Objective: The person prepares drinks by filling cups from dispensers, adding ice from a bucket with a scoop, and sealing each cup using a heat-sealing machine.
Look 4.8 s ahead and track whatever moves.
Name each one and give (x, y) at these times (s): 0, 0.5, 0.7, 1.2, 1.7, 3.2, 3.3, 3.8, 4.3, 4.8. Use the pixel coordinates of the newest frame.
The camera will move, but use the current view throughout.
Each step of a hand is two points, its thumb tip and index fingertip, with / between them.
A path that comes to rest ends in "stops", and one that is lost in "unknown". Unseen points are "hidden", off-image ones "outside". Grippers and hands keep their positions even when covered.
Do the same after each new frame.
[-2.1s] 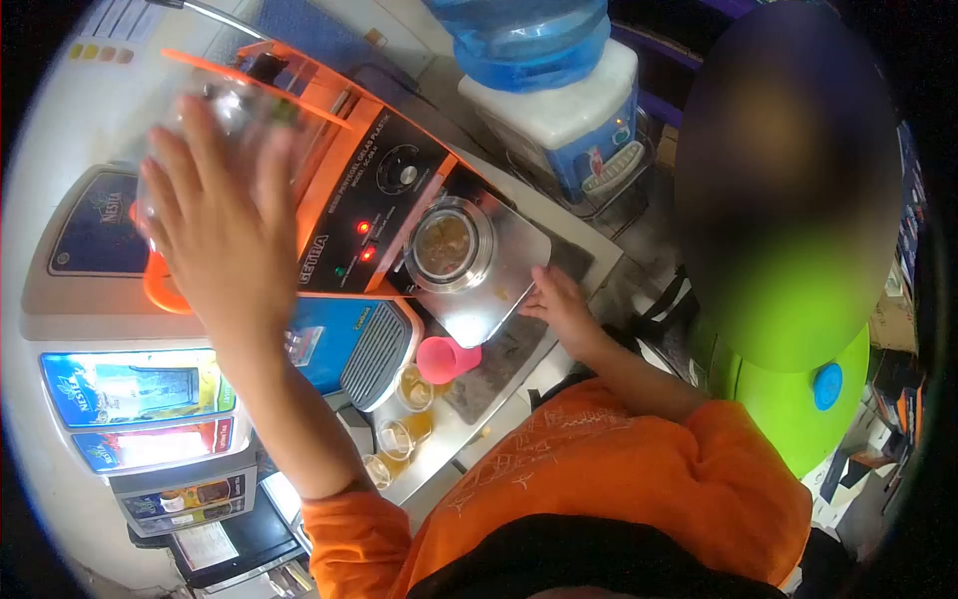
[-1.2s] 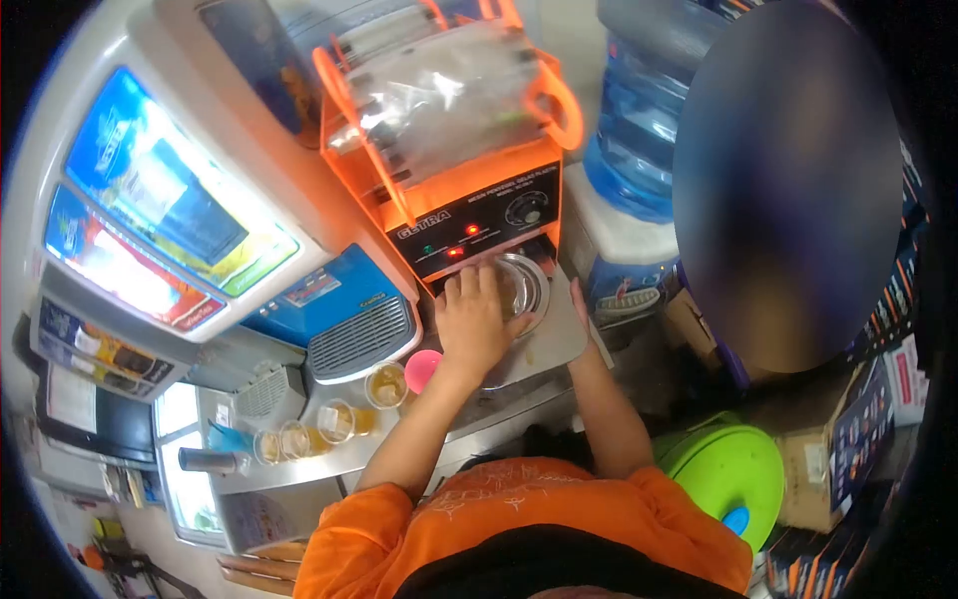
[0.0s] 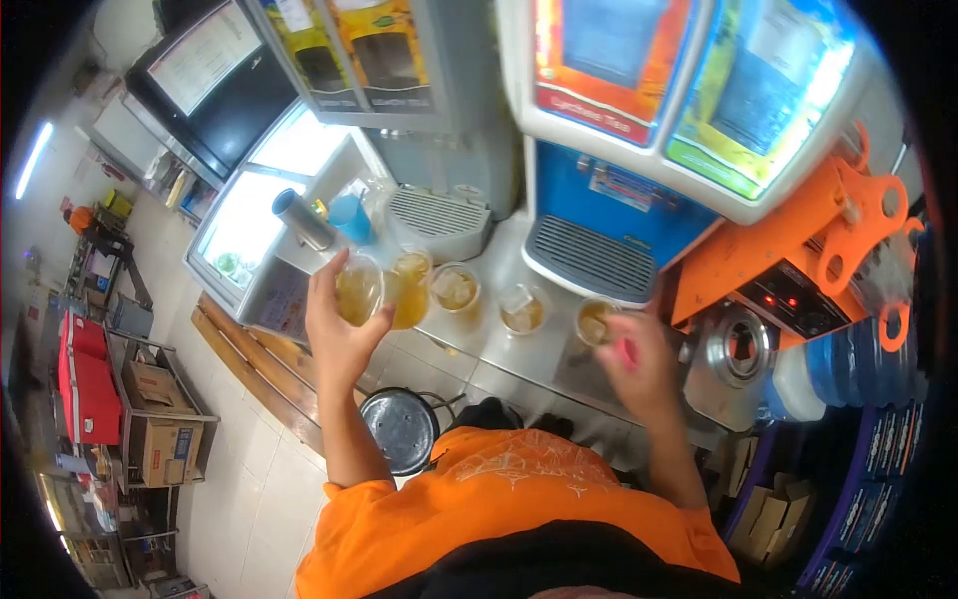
clear plastic cup of iced tea: (374, 292) (357, 270) (365, 259) stops
clear plastic cup of iced tea: (521, 310) (524, 311) (550, 303) (659, 235) (659, 223) (680, 412) (695, 411) (787, 378) (748, 344) (742, 349)
left hand: (386, 307)/(348, 253) (368, 281)/(343, 250) (379, 273)/(349, 228) (353, 268)/(304, 223) (352, 262)/(303, 219) (680, 467)/(727, 379) (695, 457)/(735, 380) (772, 421)/(807, 331) (843, 397)/(889, 295) (862, 277)/(909, 271)
right hand: (602, 356)/(613, 318) (510, 333)/(536, 279) (533, 330)/(574, 269) (632, 226)/(702, 211) (637, 208)/(710, 199) (765, 364)/(796, 326) (765, 413)/(807, 361) (784, 408)/(829, 349) (740, 365)/(783, 334) (740, 366)/(776, 353)

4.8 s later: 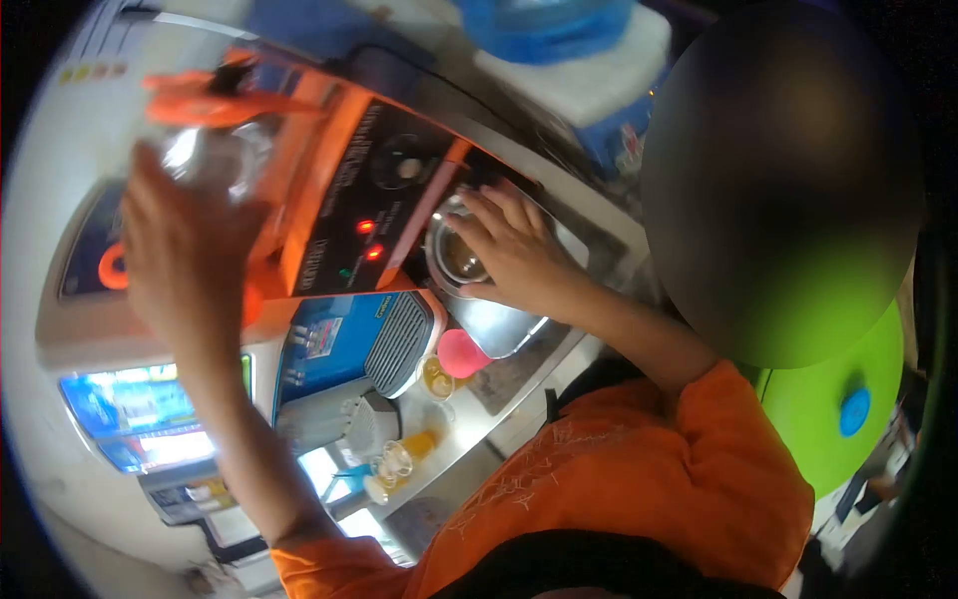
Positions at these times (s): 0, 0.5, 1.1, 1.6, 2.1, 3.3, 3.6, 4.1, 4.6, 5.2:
metal sliding tray of the cup sealer: (491, 292) (498, 269) (455, 225) (451, 231) (452, 231) (436, 237) stops
metal sealer lever with black grip: (180, 19) (180, 19) (180, 19) (180, 19) (180, 19) (190, 7) (418, 30) outside outside outside
roll of clear sealing film on orange spool: (202, 183) (200, 189) (206, 187) (213, 186) (224, 182) (223, 158) (235, 146) (155, 210) hidden hidden
left hand: (241, 187)/(150, 137) (216, 218)/(172, 129) (220, 233)/(171, 127) (223, 230)/(163, 132) (217, 234)/(154, 135) (221, 208)/(150, 174) (217, 204)/(161, 174) (199, 270)/(122, 251) (522, 443)/(521, 453) (549, 429)/(545, 432)
right hand: (467, 284)/(456, 219) (548, 317)/(542, 317) (471, 227)/(477, 245) (458, 218)/(462, 235) (461, 219)/(466, 235) unknown

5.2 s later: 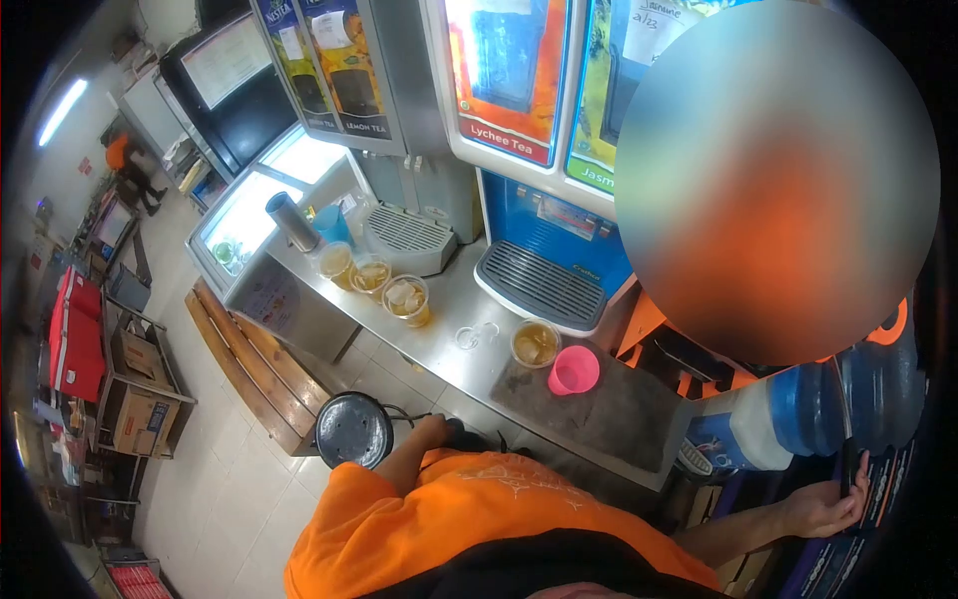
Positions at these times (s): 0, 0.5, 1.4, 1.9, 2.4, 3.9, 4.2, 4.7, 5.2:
metal sliding tray of the cup sealer: (689, 356) (689, 356) (689, 356) (685, 362) (710, 385) (675, 397) stops
metal sealer lever with black grip: (850, 446) (846, 445) hidden hidden (877, 220) stops
left hand: (452, 432)/(441, 426) (450, 442)/(438, 438) (598, 419)/(586, 414) (745, 451)/(736, 441) (686, 363)/(686, 343) (675, 395)/(685, 380) (681, 392)/(681, 377) (690, 372)/(693, 365) (693, 367)/(689, 362)
right hand: (851, 502)/(857, 482) (844, 499)/(852, 492) (910, 253)/(910, 237) (706, 366)/(695, 360) (720, 397)/(740, 397) (683, 410)/(689, 405) (690, 413)/(694, 403) (696, 401)/(712, 385) (695, 402)/(711, 386)

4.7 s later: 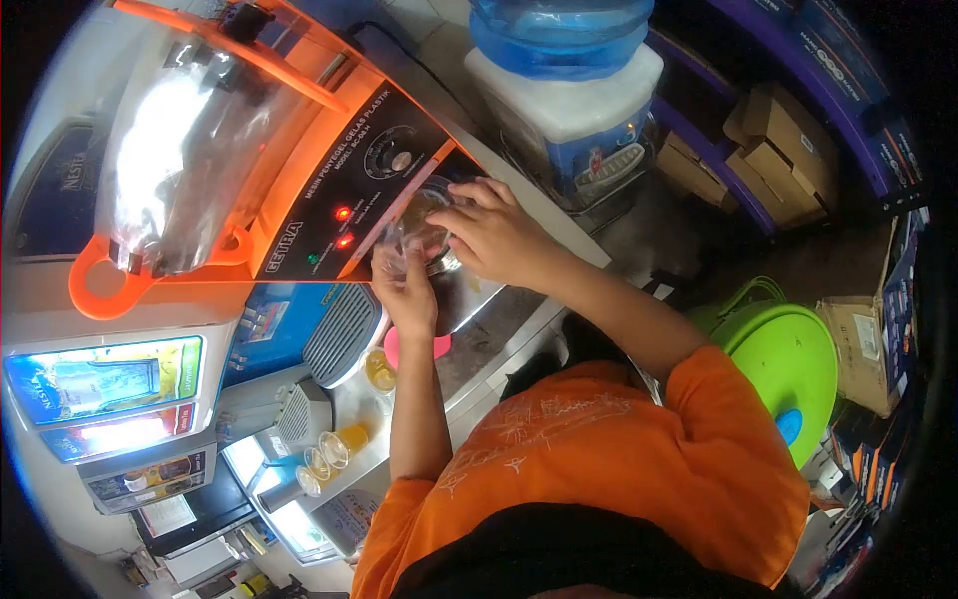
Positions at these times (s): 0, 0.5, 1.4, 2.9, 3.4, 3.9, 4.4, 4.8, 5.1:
clear plastic cup of iced tea: (425, 219) (425, 219) (425, 219) (425, 219) (438, 244) (384, 332) (308, 491) (321, 538) (333, 520)
metal sliding tray of the cup sealer: (457, 262) (457, 262) (457, 262) (463, 263) (484, 259) (462, 262) stops
left hand: (416, 243)/(411, 233) (408, 240)/(404, 241) (358, 289)/(306, 282) (389, 258)/(388, 241) (476, 264)/(392, 220) (367, 366)/(302, 325) (288, 516)/(275, 477) (333, 542)/(299, 530) (344, 525)/(310, 513)
right hand: (455, 242)/(437, 217) (458, 241)/(440, 217) (436, 289)/(425, 247) (520, 266)/(514, 266) (519, 195)/(466, 199) (592, 159)/(541, 162) (365, 348)/(360, 325) (348, 476)/(306, 447) (349, 465)/(310, 435)

